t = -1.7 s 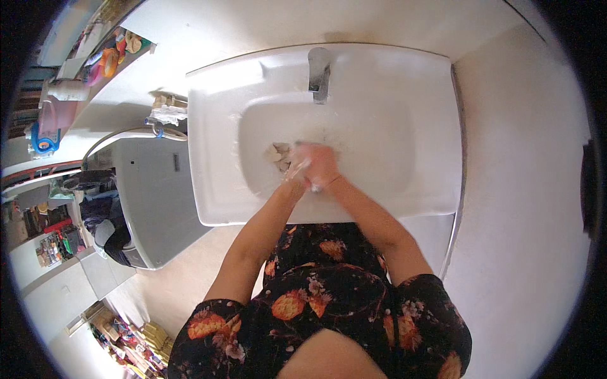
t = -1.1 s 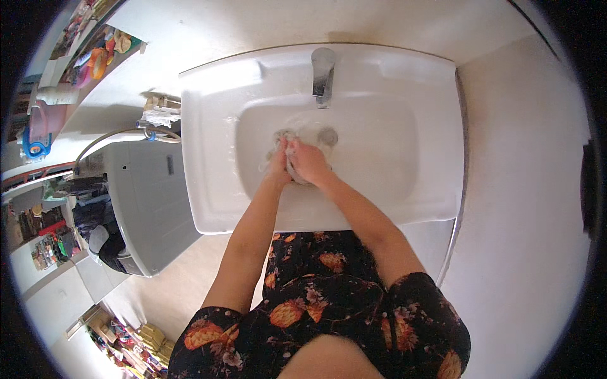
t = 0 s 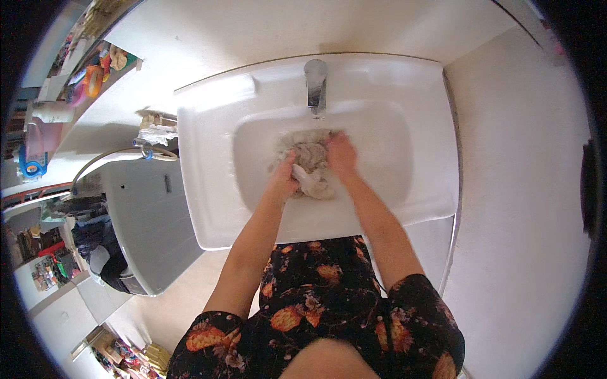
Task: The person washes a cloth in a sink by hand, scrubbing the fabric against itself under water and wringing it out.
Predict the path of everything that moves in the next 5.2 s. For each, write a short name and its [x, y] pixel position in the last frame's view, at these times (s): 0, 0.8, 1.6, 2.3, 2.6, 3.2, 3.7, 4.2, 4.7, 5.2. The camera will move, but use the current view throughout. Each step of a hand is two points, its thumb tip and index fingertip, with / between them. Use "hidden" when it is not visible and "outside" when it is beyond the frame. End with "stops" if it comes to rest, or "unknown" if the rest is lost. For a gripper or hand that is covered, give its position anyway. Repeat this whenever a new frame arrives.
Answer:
beige cloth with checked trim: [311, 166] [303, 174] [313, 169] [305, 177] [309, 159] [307, 160] [306, 162] [294, 165] [302, 176] [292, 187]
left hand: [294, 149]/[303, 149] [295, 160]/[296, 156] [303, 152]/[316, 150] [301, 153]/[315, 152] [275, 151]/[290, 148] [288, 141]/[306, 132] [236, 172]/[253, 160] [311, 160]/[297, 133] [285, 158]/[292, 160] [279, 188]/[285, 183]
right hand: [330, 144]/[334, 140] [313, 149]/[316, 146] [323, 148]/[329, 141] [303, 158]/[309, 157] [344, 138]/[350, 138] [334, 129]/[324, 145] [368, 136]/[367, 129] [319, 173]/[321, 167] [322, 159]/[325, 157] [302, 170]/[297, 178]

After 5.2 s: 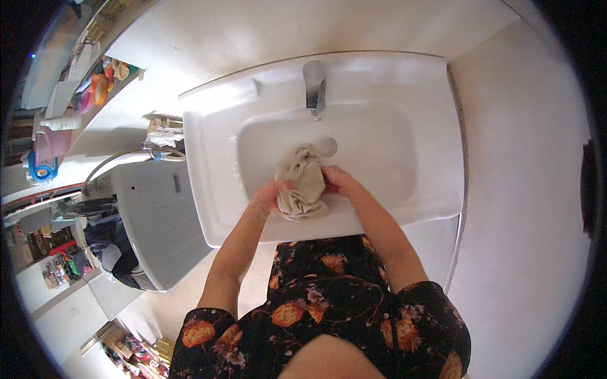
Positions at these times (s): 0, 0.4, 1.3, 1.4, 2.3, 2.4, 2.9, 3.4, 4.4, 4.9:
beige cloth with checked trim: [303, 184] [303, 161] [322, 170] [321, 161] [302, 163] [323, 179] [318, 163] [333, 174] [324, 174] [320, 167]
left hand: [289, 185]/[296, 180] [280, 164]/[289, 169] [311, 146]/[331, 150] [296, 142]/[316, 143] [290, 160]/[303, 154] [311, 166]/[324, 160] [253, 151]/[285, 144] [306, 175]/[309, 173] [315, 157]/[327, 157] [293, 153]/[307, 154]
right hand: [314, 167]/[308, 174] [377, 136]/[382, 132] [332, 144]/[337, 145] [368, 143]/[370, 141] [287, 162]/[294, 159] [313, 154]/[318, 152] [352, 151]/[348, 148] [360, 164]/[355, 151] [315, 152]/[324, 155] [293, 162]/[310, 172]

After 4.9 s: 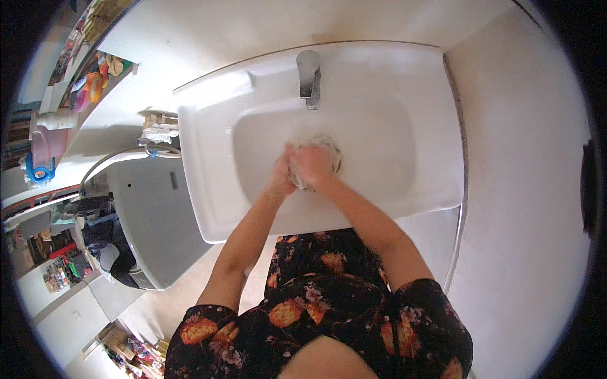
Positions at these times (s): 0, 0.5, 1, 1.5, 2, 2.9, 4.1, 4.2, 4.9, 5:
beige cloth with checked trim: [313, 161] [320, 158] [300, 159] [314, 159] [298, 159] [335, 158] [339, 153] [335, 160] [346, 156] [327, 157]
left hand: [285, 148]/[299, 149] [290, 145]/[295, 144] [266, 151]/[271, 151] [282, 152]/[296, 152] [250, 141]/[259, 136] [293, 150]/[302, 147] [286, 144]/[296, 146] [290, 149]/[300, 151] [298, 154]/[311, 151] [283, 150]/[300, 144]
right hand: [285, 158]/[303, 167] [303, 142]/[312, 142] [317, 120]/[317, 132] [276, 153]/[288, 155] [357, 175]/[363, 168] [297, 155]/[308, 149] [303, 149]/[314, 142] [288, 160]/[298, 147] [295, 157]/[304, 152] [271, 167]/[282, 164]

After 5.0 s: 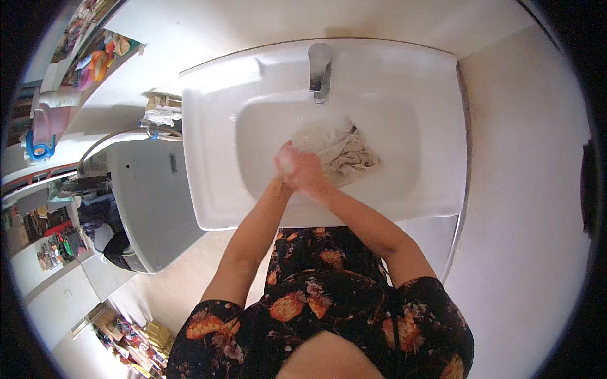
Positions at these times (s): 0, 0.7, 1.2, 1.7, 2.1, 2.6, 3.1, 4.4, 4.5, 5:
beige cloth with checked trim: [337, 153] [350, 155] [335, 150] [321, 146] [319, 149] [302, 158] [320, 144] [309, 157] [313, 155] [312, 149]
left hand: [293, 141]/[311, 137] [304, 143]/[311, 145] [278, 161]/[260, 160] [305, 135]/[320, 141] [303, 130]/[320, 132] [297, 140]/[313, 139] [293, 138]/[288, 128] [306, 154]/[299, 151] [306, 148]/[300, 146] [306, 138]/[299, 136]
right hand: [280, 157]/[291, 154] [303, 159]/[312, 153] [384, 144]/[384, 130] [316, 156]/[320, 140] [329, 140]/[337, 134] [298, 167]/[306, 156] [380, 126]/[387, 121] [316, 167]/[314, 151] [335, 159]/[339, 144] [325, 150]/[330, 143]

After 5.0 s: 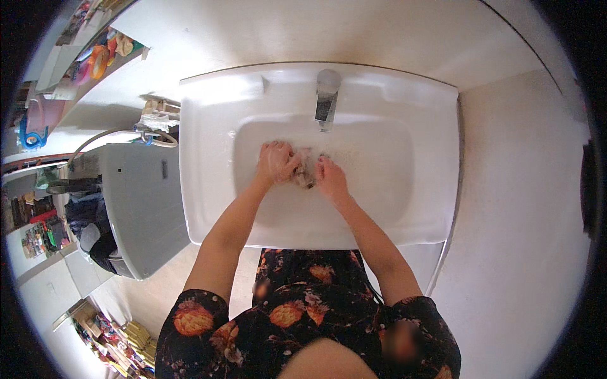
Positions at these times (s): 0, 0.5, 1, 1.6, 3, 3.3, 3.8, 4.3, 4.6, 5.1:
beige cloth with checked trim: [301, 167] [287, 181] [287, 147] [293, 183] [263, 182] [272, 176] [274, 170] [281, 178] [281, 184] [265, 171]
left hand: [295, 156]/[288, 153] [279, 181]/[274, 182] [291, 141]/[283, 144] [253, 178]/[240, 173] [272, 159]/[286, 159] [232, 146]/[240, 148] [236, 142]/[254, 149] [255, 152]/[277, 153] [254, 152]/[274, 151] [254, 150]/[263, 148]
right hand: [314, 169]/[319, 162] [300, 184]/[300, 171] [289, 164]/[290, 153] [342, 170]/[345, 177] [269, 167]/[277, 170] [284, 157]/[293, 161] [291, 147]/[292, 133] [273, 148]/[280, 152] [255, 151]/[266, 150] [247, 172]/[257, 165]

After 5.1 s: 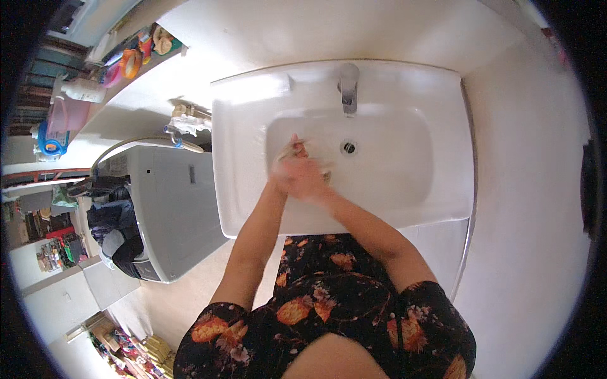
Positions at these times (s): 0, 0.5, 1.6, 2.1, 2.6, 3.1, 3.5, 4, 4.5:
beige cloth with checked trim: [302, 163] [311, 165] [322, 167] [327, 170] [317, 169] [326, 167] [341, 173] [334, 180] [311, 171]
left hand: [289, 145]/[298, 143] [302, 133]/[315, 137] [300, 130]/[310, 129] [315, 145]/[330, 149] [305, 149]/[318, 151] [275, 160]/[288, 152] [333, 151]/[347, 153] [348, 184]/[340, 171] [331, 160]/[338, 156]
right hand: [286, 161]/[294, 155] [319, 149]/[321, 161] [327, 155]/[333, 164] [330, 156]/[340, 150] [301, 175]/[308, 167] [366, 163]/[360, 156] [351, 153]/[359, 160] [351, 180]/[351, 172] [317, 179]/[320, 169]

